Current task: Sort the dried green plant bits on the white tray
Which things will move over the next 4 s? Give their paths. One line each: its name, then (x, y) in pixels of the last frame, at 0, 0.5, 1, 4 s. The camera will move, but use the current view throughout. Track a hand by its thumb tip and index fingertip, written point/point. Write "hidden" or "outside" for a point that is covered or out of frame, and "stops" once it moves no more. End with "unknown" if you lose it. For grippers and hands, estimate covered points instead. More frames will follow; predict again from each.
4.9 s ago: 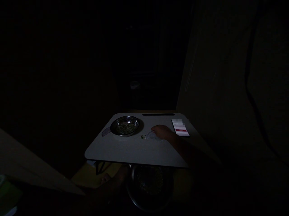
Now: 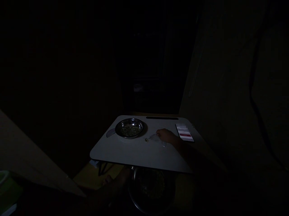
left hand: (133, 172)/(137, 166) (135, 171)/(138, 169) (134, 173)/(137, 170) (133, 163)/(134, 162)

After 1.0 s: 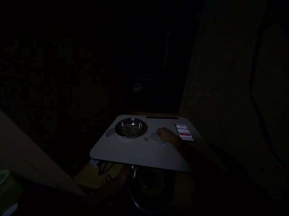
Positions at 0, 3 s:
left hand: (134, 172)/(137, 169) (133, 162)/(134, 161)

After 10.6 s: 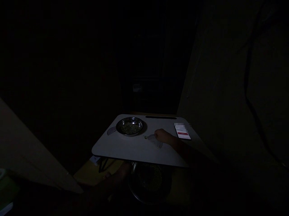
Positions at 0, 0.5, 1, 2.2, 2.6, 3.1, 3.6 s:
clear plastic scraper: (154, 140) (154, 140) (156, 140) (155, 139) (153, 138) (152, 136) (150, 135)
right hand: (157, 137)/(156, 137) (156, 137)/(156, 137) (159, 136)/(158, 136) (158, 135)/(157, 135) (156, 135)/(155, 135) (155, 133)/(154, 133) (153, 131)/(153, 131)

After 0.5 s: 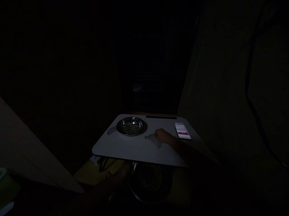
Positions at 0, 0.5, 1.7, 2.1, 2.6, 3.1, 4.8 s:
clear plastic scraper: (154, 140) (156, 140) (155, 138) (154, 138) (153, 136) (150, 135) (163, 128)
right hand: (157, 136)/(156, 137) (159, 136)/(158, 136) (158, 135)/(157, 135) (157, 135)/(156, 135) (155, 133)/(155, 133) (153, 131)/(153, 130) (167, 127)/(165, 127)

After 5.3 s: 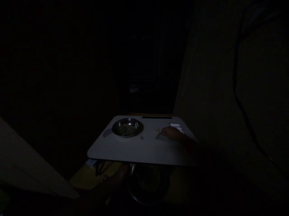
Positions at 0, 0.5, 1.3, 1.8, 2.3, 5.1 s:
clear plastic scraper: (162, 137) (156, 133) (155, 129) (164, 127) (162, 129) (155, 128)
left hand: (132, 166)/(134, 164) (131, 167)/(135, 166) (131, 166)/(135, 164) (129, 168)/(132, 165) (130, 164)/(132, 159) (130, 167)/(133, 163)
right hand: (163, 133)/(162, 134) (157, 130)/(156, 131) (158, 127)/(158, 128) (167, 126)/(166, 127) (165, 127)/(165, 128) (158, 128)/(156, 129)

